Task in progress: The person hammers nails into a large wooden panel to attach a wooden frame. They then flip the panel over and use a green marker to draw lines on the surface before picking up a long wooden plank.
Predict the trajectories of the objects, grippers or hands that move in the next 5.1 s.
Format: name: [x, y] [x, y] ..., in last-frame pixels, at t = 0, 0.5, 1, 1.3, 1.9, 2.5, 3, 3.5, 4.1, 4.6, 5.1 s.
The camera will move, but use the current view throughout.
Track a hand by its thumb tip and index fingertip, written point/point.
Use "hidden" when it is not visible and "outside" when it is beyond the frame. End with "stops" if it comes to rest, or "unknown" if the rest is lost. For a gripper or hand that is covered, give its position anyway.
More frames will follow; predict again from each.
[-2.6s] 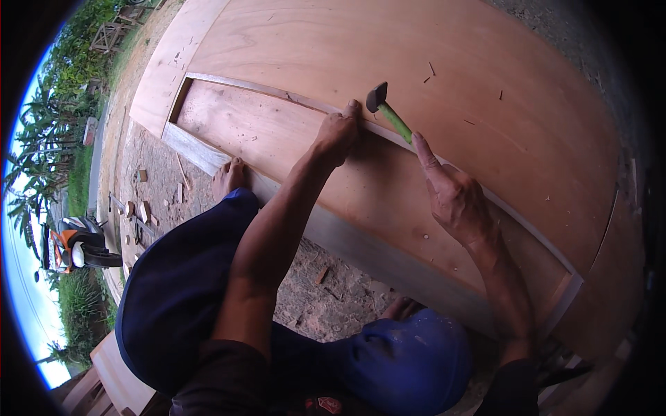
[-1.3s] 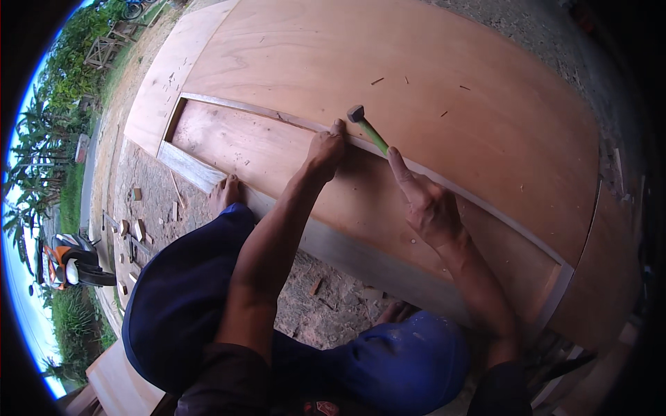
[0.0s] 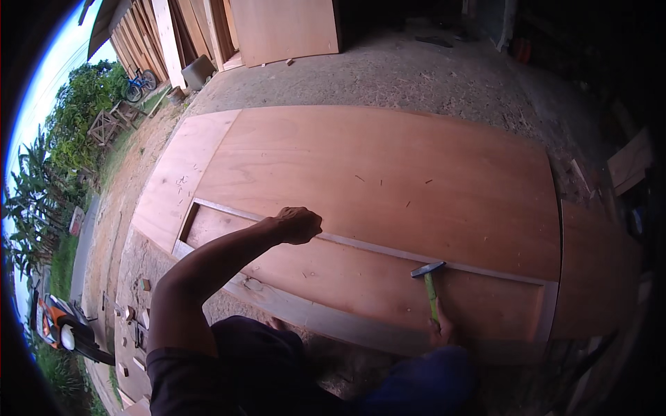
hammer with green handle: [431, 288] [433, 293] [436, 290] [435, 291] [475, 202] [311, 227] [302, 230] [302, 225] [313, 230] [293, 216] [300, 226]
left hand: [318, 232]/[310, 231] [380, 184]/[373, 185] [374, 182]/[373, 181] [389, 187]/[386, 180] [277, 201]/[277, 197] [303, 226]/[297, 217] [304, 229]/[296, 220] [289, 204]/[285, 189] [295, 200]/[289, 182] stops
right hand: [430, 321]/[437, 299] [429, 322]/[440, 300] [432, 319]/[444, 294] [430, 319]/[442, 297] [479, 242]/[487, 211] [314, 263]/[320, 231] [313, 266]/[312, 236] [308, 261]/[308, 232] [306, 262]/[309, 230] [300, 253]/[294, 221] [309, 264]/[307, 233]

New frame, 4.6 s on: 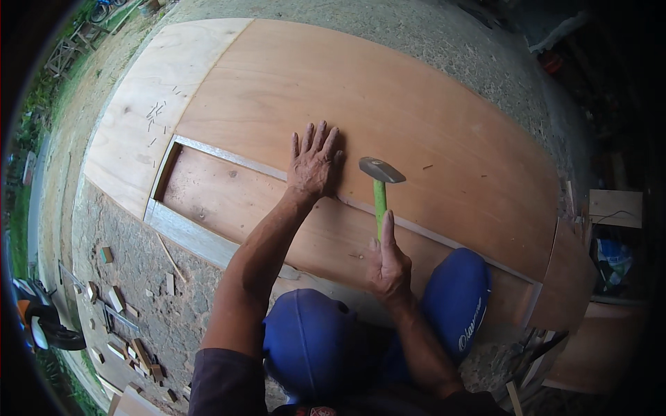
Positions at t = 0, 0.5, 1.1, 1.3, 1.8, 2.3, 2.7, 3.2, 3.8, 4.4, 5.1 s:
hammer with green handle: [380, 196] [365, 199] [367, 188] [392, 153] [396, 154] [392, 153] [390, 155] [390, 155] [392, 155] [292, 165] [285, 161]
left hand: [339, 152]/[332, 128] [341, 154]/[333, 130] [337, 150]/[327, 128] [311, 146]/[308, 123] [153, 153]/[153, 151] [177, 168]/[176, 164] [243, 159]/[242, 154] [281, 163]/[283, 157] [285, 164]/[279, 153] [282, 164]/[275, 158] [263, 162]/[252, 149]
right hand: [377, 241]/[394, 209] [371, 247]/[378, 211] [371, 234]/[383, 196] [389, 180]/[401, 153] [393, 178]/[403, 155] [386, 176]/[397, 154] [383, 178]/[395, 157] [383, 177]/[395, 156] [383, 179]/[397, 155] [314, 205]/[311, 171] [312, 201]/[302, 162]

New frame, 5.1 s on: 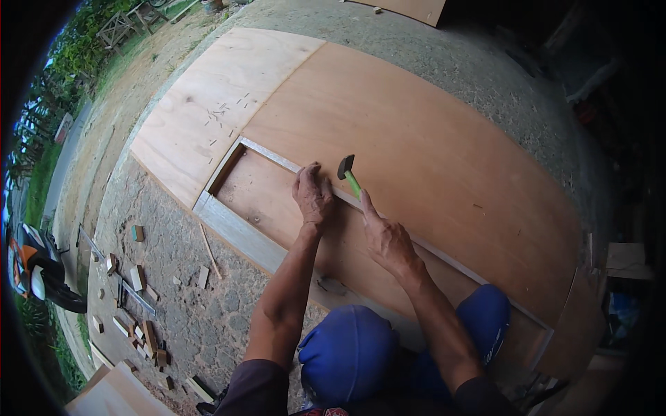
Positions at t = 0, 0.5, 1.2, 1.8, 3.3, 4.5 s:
hammer with green handle: [353, 183] [368, 187] [356, 190] [405, 176] [410, 177] [305, 141]
left hand: [325, 179]/[318, 165] [329, 179]/[322, 165] [330, 182]/[323, 170] [217, 165]/[217, 163] [296, 154]/[289, 152] [285, 161]/[282, 148]
right hand: [371, 224]/[368, 187] [371, 227]/[377, 190] [376, 231]/[372, 198] [405, 201]/[411, 176] [407, 200]/[415, 177] [318, 184]/[315, 152]

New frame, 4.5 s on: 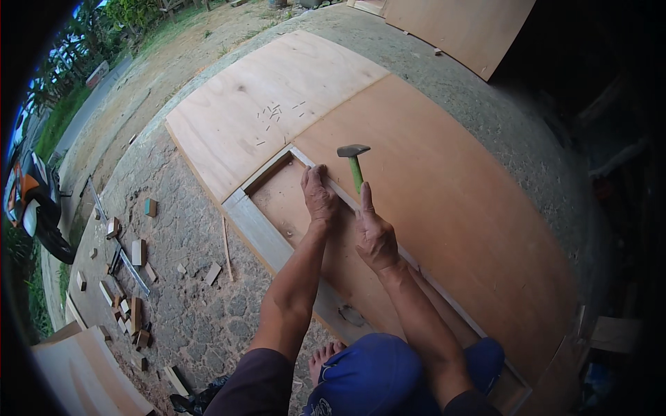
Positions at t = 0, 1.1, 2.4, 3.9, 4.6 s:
hammer with green handle: [357, 172] [351, 168] [353, 183] [439, 211] [476, 309]
left hand: [323, 182]/[324, 168] [322, 182]/[321, 169] [325, 184]/[326, 167] [389, 187]/[388, 189] [560, 312]/[558, 314]
right hand: [359, 216]/[365, 185] [370, 214]/[365, 182] [367, 217]/[366, 190] [442, 233]/[447, 212] [513, 372]/[524, 362]

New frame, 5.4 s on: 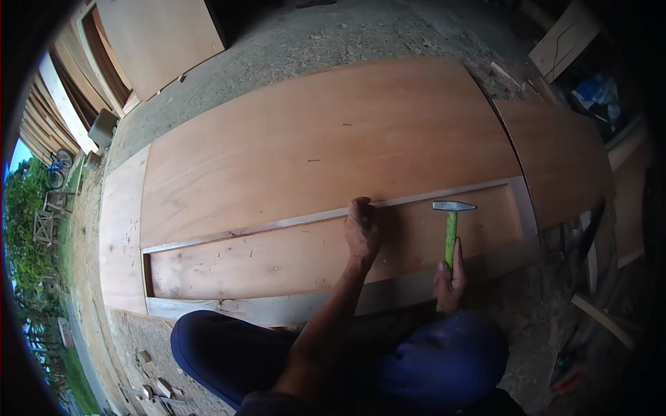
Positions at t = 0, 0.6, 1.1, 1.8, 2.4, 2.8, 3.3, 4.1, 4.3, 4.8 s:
hammer with green handle: [452, 231] [390, 205] [378, 196] [374, 201] [375, 206] [374, 205] [411, 196] [418, 154] [426, 154] [425, 154]
bunch of small nails: [123, 241] [123, 241] [123, 241] [123, 241] [123, 241] [123, 241] [123, 241] [123, 241] [123, 241] [145, 209]
left hand: [373, 212]/[371, 207] [363, 203]/[355, 191] [363, 202]/[354, 192] [341, 181]/[336, 156] [336, 179]/[334, 156] [335, 176]/[333, 154] [341, 169]/[331, 149] [140, 259]/[132, 268] [135, 244]/[125, 256] [156, 200]/[146, 197]
right hand: [439, 264]/[454, 239] [402, 243]/[407, 209] [391, 239]/[390, 205] [393, 238]/[387, 206] [398, 238]/[394, 206] [395, 240]/[389, 208] [411, 220]/[418, 197] [417, 177]/[418, 159] [424, 176]/[427, 158] [422, 176]/[427, 159]

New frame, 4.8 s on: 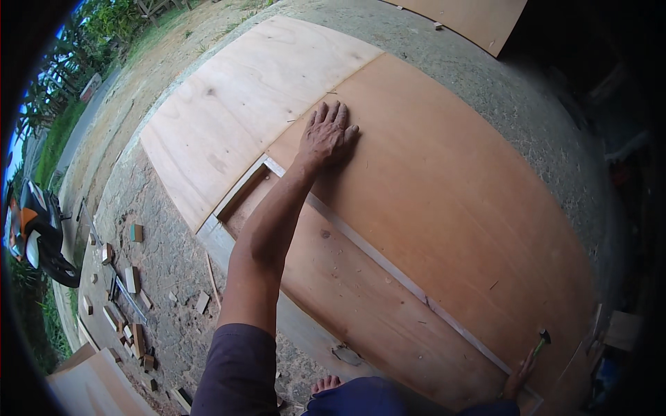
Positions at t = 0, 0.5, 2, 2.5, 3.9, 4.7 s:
hammer with green handle: [538, 348] [537, 347] [533, 351] [531, 348] [532, 342] [516, 349]
bunch of small nails: [327, 116] [415, 166] [495, 222] [528, 289] stops
left hand: [354, 127]/[340, 104] [313, 117]/[289, 100] [496, 236]/[497, 204] [467, 236]/[456, 196] [426, 311]/[430, 309] [395, 301]/[402, 298]
right hand: [524, 360]/[534, 349] [523, 359]/[532, 348] [516, 363]/[528, 352] [518, 361]/[530, 350] [517, 355]/[529, 343] [451, 345]/[452, 347]

